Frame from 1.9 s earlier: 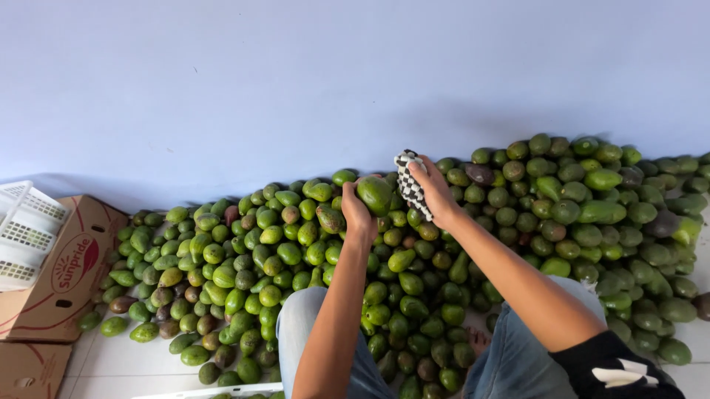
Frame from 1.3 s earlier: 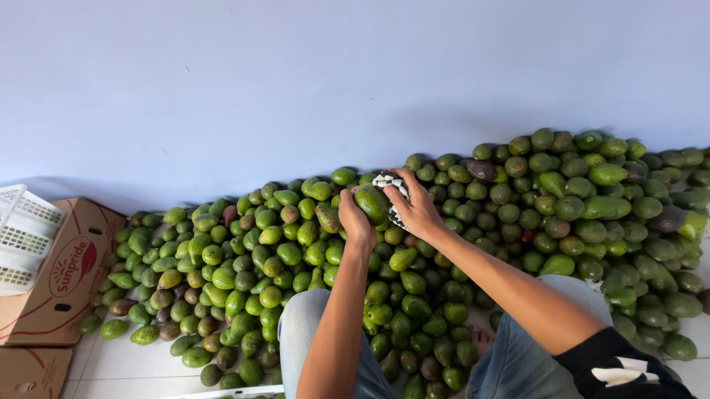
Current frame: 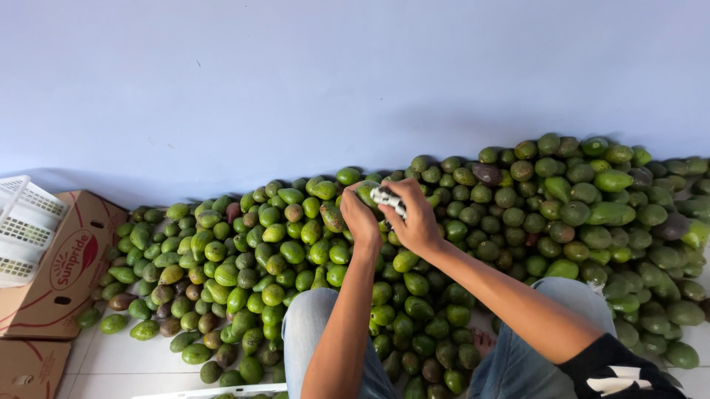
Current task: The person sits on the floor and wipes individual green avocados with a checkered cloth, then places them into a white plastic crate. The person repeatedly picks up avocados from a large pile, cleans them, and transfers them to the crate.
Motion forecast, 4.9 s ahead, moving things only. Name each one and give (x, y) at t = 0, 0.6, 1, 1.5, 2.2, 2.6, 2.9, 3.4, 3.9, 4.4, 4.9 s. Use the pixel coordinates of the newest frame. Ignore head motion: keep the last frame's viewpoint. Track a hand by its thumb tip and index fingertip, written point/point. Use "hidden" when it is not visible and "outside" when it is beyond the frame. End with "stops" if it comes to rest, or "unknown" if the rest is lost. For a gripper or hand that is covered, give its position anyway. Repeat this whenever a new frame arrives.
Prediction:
large green avocado: (368, 195) (370, 199) (369, 202) (377, 202) (363, 196) (376, 201) (373, 197) (377, 201) (387, 210) (395, 213) (370, 196)
black and white checkered cloth: (388, 201) (391, 198) (394, 201) (400, 190) (383, 216) (400, 202) (398, 214) (401, 206) (393, 200) (400, 186) (395, 200)
left hand: (348, 184)/(355, 180) (350, 186)/(353, 187) (352, 185)/(365, 182) (353, 187)/(373, 181) (346, 190)/(356, 188) (354, 189)/(364, 182) (349, 192)/(362, 179) (352, 193)/(373, 186) (371, 197)/(386, 205) (379, 198)/(390, 202) (353, 191)/(364, 187)
right hand: (382, 202)/(384, 184) (385, 197)/(386, 180) (390, 197)/(392, 183) (391, 187)/(389, 169) (375, 217)/(377, 202) (392, 195)/(393, 187) (397, 189)/(396, 189) (396, 182)/(393, 181) (384, 202)/(376, 188) (388, 189)/(386, 176) (387, 205)/(386, 184)

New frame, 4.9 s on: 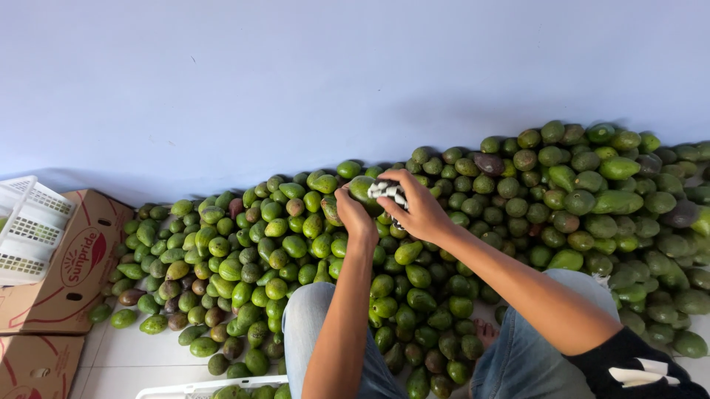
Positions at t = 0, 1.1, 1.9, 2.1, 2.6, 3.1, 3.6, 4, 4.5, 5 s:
large green avocado: (365, 192) (392, 197) (378, 189) (364, 187) (379, 192) (366, 189) (363, 188) (356, 188) (364, 188) (362, 191)
black and white checkered cloth: (388, 195) (414, 177) (393, 167) (380, 181) (394, 177) (385, 179) (383, 181) (380, 199) (391, 204) (388, 207)
left hand: (347, 187)/(359, 182) (370, 189)/(386, 180) (349, 179)/(373, 172) (339, 181)/(360, 172) (351, 183)/(375, 175) (335, 188)/(354, 175) (332, 190)/(351, 177) (331, 189)/(347, 174) (338, 192)/(351, 175) (337, 192)/(354, 177)
right hand: (380, 200)/(379, 180) (419, 149)/(418, 146) (385, 162)/(383, 146) (370, 179)/(371, 163) (386, 159)/(382, 153) (379, 179)/(380, 169) (380, 185)/(384, 172) (376, 201)/(381, 187) (392, 179)/(403, 178) (387, 184)/(396, 183)

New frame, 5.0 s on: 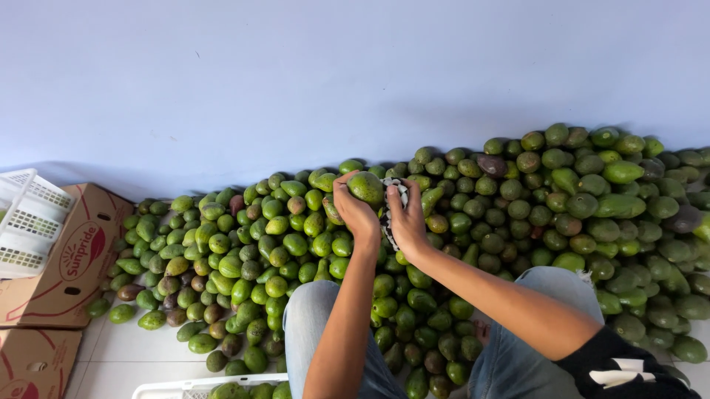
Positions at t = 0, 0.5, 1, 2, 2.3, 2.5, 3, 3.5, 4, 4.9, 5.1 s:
large green avocado: (366, 188) (390, 200) (374, 189) (380, 185) (388, 196) (382, 194) (380, 188) (385, 190) (384, 184) (383, 185) (377, 180)
black and white checkered cloth: (393, 205) (389, 177) (385, 213) (406, 202) (410, 208) (404, 205) (402, 182) (406, 181) (408, 189) (409, 182) (394, 197)
left hand: (342, 188)/(359, 173) (370, 188)/(386, 198) (359, 187)/(373, 184) (352, 178)/(362, 183) (367, 181)/(388, 172) (360, 184)/(383, 174) (355, 184)/(374, 177) (357, 187)/(377, 182) (359, 180)/(375, 179) (358, 177)/(376, 168) (355, 183)/(372, 176)
right hand: (392, 182)/(401, 181) (379, 175)/(376, 166) (378, 214)/(372, 200) (413, 173)/(405, 171) (411, 179)/(400, 181) (409, 174)/(399, 178) (394, 179)/(398, 166) (405, 167)/(402, 161) (410, 170)/(408, 166) (402, 176)/(409, 161) (387, 199)/(392, 182)

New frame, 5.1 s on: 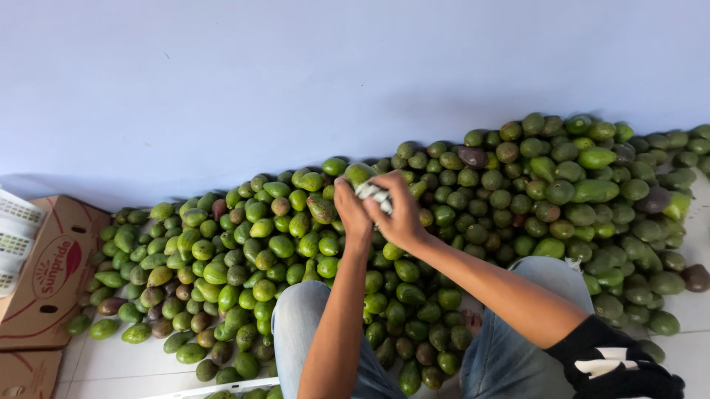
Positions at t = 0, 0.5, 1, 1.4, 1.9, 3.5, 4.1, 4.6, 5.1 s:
large green avocado: (359, 178) (351, 181) (358, 185) (355, 185) (299, 200) hidden hidden hidden hidden
black and white checkered cloth: (374, 195) (419, 178) (464, 176) (460, 183) (470, 193) stops
left hand: (337, 182)/(354, 175) (329, 175)/(331, 176) (339, 172)/(341, 176) (335, 172)/(338, 180) (278, 198)/(291, 192) unknown
right hand: (369, 197)/(373, 180) (410, 166)/(418, 160) (465, 181)/(474, 172) (460, 188)/(468, 179) (325, 182)/(318, 183) unknown

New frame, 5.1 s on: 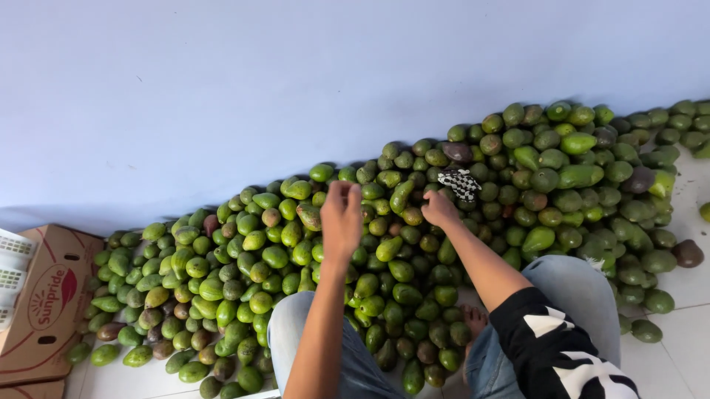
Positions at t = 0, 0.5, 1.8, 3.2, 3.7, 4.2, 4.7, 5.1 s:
black and white checkered cloth: (458, 183) (458, 183) (445, 180) (403, 167) (383, 187) (371, 182) (372, 184) (369, 189)
smooth dark green avocado: hidden hidden (365, 204) (357, 192) (364, 193) (362, 195) (363, 197) (353, 194)
left hand: (355, 187)/(361, 189) (375, 191)/(381, 195) (343, 178)/(361, 189) (330, 177)/(338, 176) (328, 182)/(357, 174) (335, 186)/(350, 179) (333, 185)/(348, 179) (323, 187)/(338, 178)
right hand: (423, 206)/(424, 197) (431, 217)/(424, 204) (444, 191)/(448, 172) (411, 144)/(393, 157) (384, 178)/(379, 162) (375, 166)/(368, 158) (374, 166)/(369, 162) (363, 178)/(363, 170)

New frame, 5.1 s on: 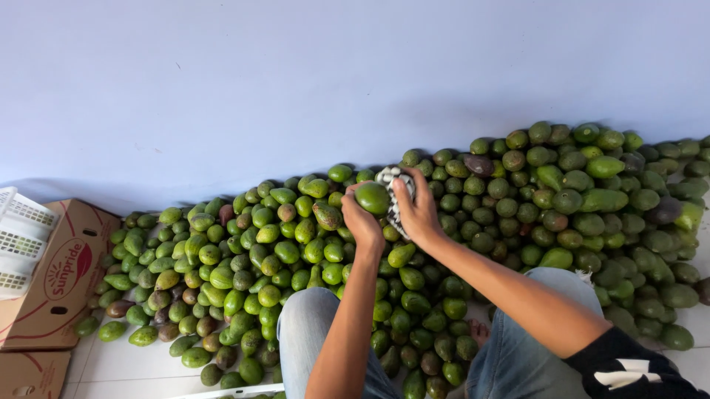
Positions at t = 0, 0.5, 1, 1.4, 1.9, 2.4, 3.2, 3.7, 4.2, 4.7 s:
black and white checkered cloth: (395, 194) (396, 197) (396, 198) (394, 191) (382, 200) (389, 195) (398, 187) (392, 193) (389, 200) (391, 204)
left hand: (349, 189)/(364, 181) (349, 195)/(369, 185) (349, 197)/(370, 186) (348, 194)/(371, 189) (339, 192)/(362, 186) (339, 194)/(363, 187) (357, 186)/(370, 178) (345, 195)/(370, 194) (343, 197)/(367, 186) (344, 198)/(362, 184)
right hand: (393, 183)/(392, 174) (402, 179)/(400, 173) (396, 185)/(395, 179) (397, 182)/(398, 171) (375, 204)/(383, 183) (387, 193)/(392, 178) (395, 176)/(400, 163) (388, 192)/(392, 175) (388, 192)/(390, 180) (390, 196)/(394, 184)

